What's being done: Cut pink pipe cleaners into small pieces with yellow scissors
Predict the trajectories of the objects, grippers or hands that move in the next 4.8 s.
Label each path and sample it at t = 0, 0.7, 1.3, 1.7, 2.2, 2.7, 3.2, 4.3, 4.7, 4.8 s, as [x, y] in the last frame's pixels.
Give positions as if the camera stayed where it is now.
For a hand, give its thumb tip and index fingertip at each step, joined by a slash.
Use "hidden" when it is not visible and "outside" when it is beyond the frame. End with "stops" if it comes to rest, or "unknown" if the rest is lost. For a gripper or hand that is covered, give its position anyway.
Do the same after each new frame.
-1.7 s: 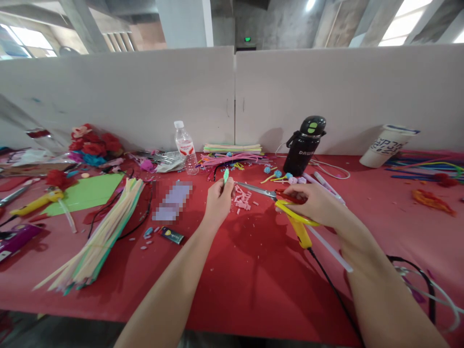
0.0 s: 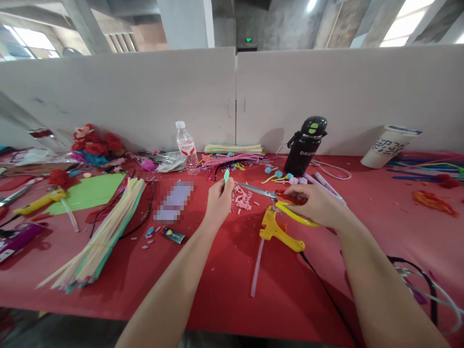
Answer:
yellow and red handled scissors: [283, 200] [283, 201] [282, 201] [281, 201] [274, 209] [273, 210] [272, 210] stops
right hand: [283, 205]/[286, 201] [283, 206]/[286, 200] [284, 205]/[284, 200] [284, 206]/[284, 201] [271, 214]/[279, 210] [269, 214]/[277, 213] [271, 214]/[277, 215] [268, 216]/[277, 218] [268, 217]/[279, 220] [268, 217]/[280, 221]

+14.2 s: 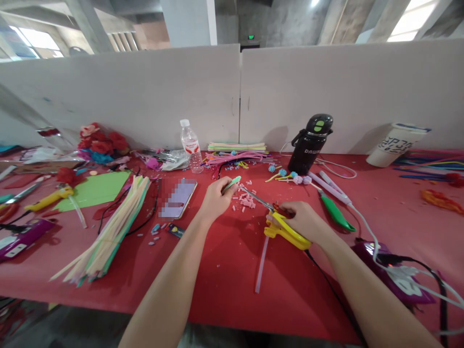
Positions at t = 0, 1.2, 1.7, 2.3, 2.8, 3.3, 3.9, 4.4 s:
yellow and red handled scissors: [278, 212] [305, 196] [303, 200] [329, 211] stops
small mint green pipe cleaner piece: [236, 181] [239, 182] [240, 183] [253, 188] [262, 194] [265, 193] [269, 197] [269, 198]
left hand: [237, 186]/[234, 193] [242, 187]/[238, 195] [245, 188]/[241, 197] [261, 194]/[259, 203] [270, 204]/[265, 212] [263, 193]/[263, 207] [265, 196]/[262, 210] [265, 197]/[262, 211]
right hand: [272, 219]/[291, 221] [306, 202]/[316, 207] [305, 206]/[310, 207] [273, 202]/[270, 199] [272, 204]/[271, 211] [280, 199]/[279, 201] stops

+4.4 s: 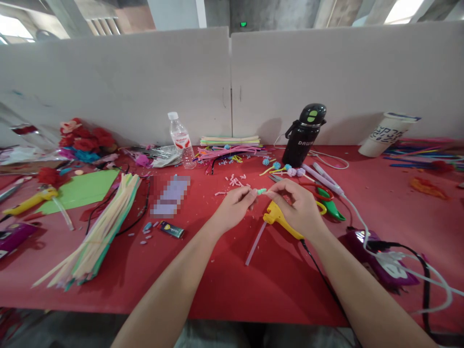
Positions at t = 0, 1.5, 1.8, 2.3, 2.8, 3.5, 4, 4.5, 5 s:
small mint green pipe cleaner piece: [262, 191] [261, 196] [261, 196] [261, 194] [260, 195] [260, 194] [262, 197] [261, 198] [251, 186]
left hand: [257, 191]/[255, 205] [259, 194]/[254, 208] [258, 194]/[254, 208] [258, 194]/[254, 208] [258, 194]/[252, 208] [257, 193]/[252, 207] [259, 195]/[252, 210] [259, 196]/[253, 211] [248, 185]/[252, 198]

